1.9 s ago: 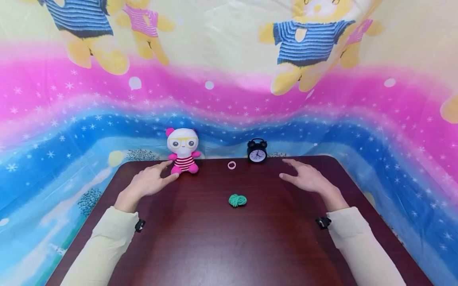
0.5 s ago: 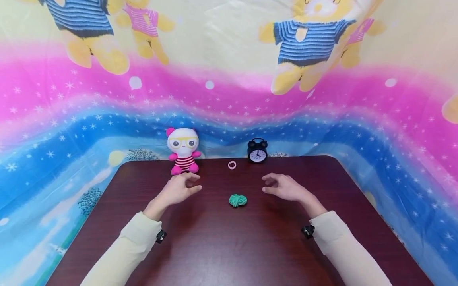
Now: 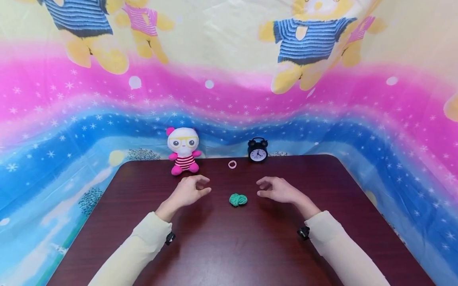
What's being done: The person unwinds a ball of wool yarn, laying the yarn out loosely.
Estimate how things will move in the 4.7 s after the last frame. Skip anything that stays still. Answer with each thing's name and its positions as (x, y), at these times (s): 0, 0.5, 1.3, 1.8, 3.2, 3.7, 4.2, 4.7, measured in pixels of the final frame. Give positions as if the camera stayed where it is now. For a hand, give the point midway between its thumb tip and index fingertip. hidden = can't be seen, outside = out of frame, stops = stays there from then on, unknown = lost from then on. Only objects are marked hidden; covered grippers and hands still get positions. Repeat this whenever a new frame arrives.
green ball of wool yarn: (238, 199) (238, 199) (238, 199) (238, 199) (237, 198) (236, 193) stops
left hand: (212, 186) (221, 192) (230, 197) (234, 199) (235, 195) (237, 191) (237, 190) (237, 188)
right hand: (259, 190) (255, 193) (249, 197) (246, 199) (245, 198) (243, 193) (241, 190) (239, 187)

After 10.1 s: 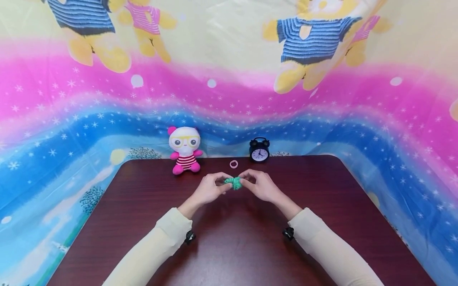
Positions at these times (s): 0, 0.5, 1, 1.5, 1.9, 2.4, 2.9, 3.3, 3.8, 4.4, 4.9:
right hand: (242, 180) (240, 182) (242, 181) (246, 177) (246, 177) (245, 184) (248, 198) (250, 185) (257, 170) (243, 181) (247, 180)

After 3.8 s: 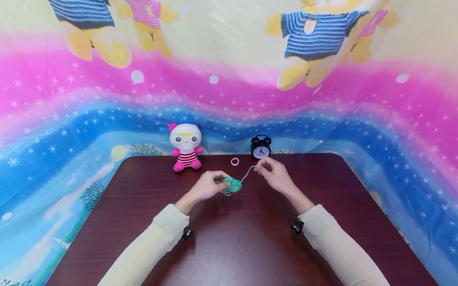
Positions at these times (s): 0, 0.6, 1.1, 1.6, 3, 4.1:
right hand: (259, 168) (244, 180) (248, 179) (250, 190) (269, 175) (256, 182)

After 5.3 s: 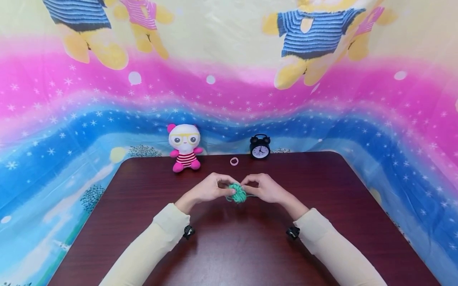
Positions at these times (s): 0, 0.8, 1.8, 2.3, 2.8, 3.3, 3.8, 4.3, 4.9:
green ball of wool yarn: (238, 193) (237, 193) (235, 186) (232, 181) (231, 182) (230, 183) (231, 186) (232, 182) (236, 184)
left hand: (240, 191) (239, 190) (235, 184) (231, 178) (231, 180) (231, 182) (231, 182) (231, 180) (235, 182)
right hand: (243, 189) (241, 189) (248, 187) (256, 196) (265, 197) (272, 187) (278, 184) (279, 188) (260, 190)

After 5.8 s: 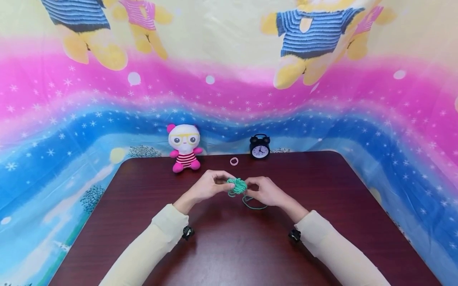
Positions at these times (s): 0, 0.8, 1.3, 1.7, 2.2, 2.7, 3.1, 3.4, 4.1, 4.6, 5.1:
green ball of wool yarn: (238, 187) (237, 186) (233, 178) (231, 177) (231, 182) (231, 194) (232, 193) (232, 187) (226, 169) (230, 171) (233, 174)
left hand: (237, 184) (236, 183) (232, 176) (230, 176) (231, 181) (232, 190) (233, 190) (231, 185) (224, 168) (228, 171) (231, 173)
right hand: (244, 192) (245, 195) (250, 197) (260, 193) (266, 180) (272, 173) (276, 173) (279, 175) (280, 189) (273, 189) (255, 190)

